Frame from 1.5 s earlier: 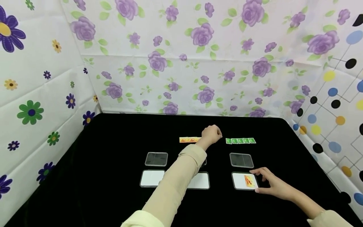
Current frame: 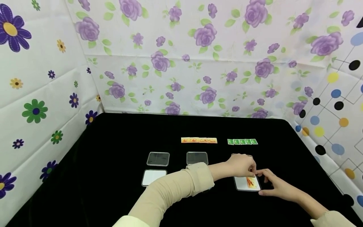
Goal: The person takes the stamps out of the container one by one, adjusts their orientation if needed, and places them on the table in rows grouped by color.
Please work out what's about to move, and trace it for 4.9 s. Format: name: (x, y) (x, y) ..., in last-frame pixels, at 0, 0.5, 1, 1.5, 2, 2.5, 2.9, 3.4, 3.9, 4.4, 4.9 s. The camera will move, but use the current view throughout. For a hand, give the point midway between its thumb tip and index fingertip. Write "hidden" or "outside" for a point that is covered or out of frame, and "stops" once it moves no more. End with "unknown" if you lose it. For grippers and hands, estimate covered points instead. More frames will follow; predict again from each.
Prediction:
orange and yellow stamp: (251, 182) (251, 182) (251, 182) (251, 182) (252, 183) (251, 183) (251, 182) (251, 182) (249, 180) (244, 174) (221, 159)
left hand: (250, 174) (251, 181) (250, 185) (249, 184) (249, 181) (248, 181) (247, 180) (246, 176) (243, 173) (238, 167) (215, 155)

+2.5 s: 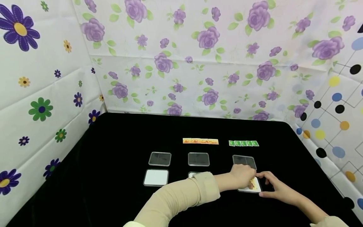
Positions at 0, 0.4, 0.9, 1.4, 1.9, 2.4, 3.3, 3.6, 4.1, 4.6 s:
orange and yellow stamp: (252, 184) (252, 183) (252, 183) (250, 181) (246, 174) (222, 160) (188, 146) (181, 141) (179, 138) (179, 140)
left hand: (249, 182) (248, 181) (248, 177) (244, 174) (239, 168) (216, 156) (182, 142) (176, 139) (174, 136) (172, 139)

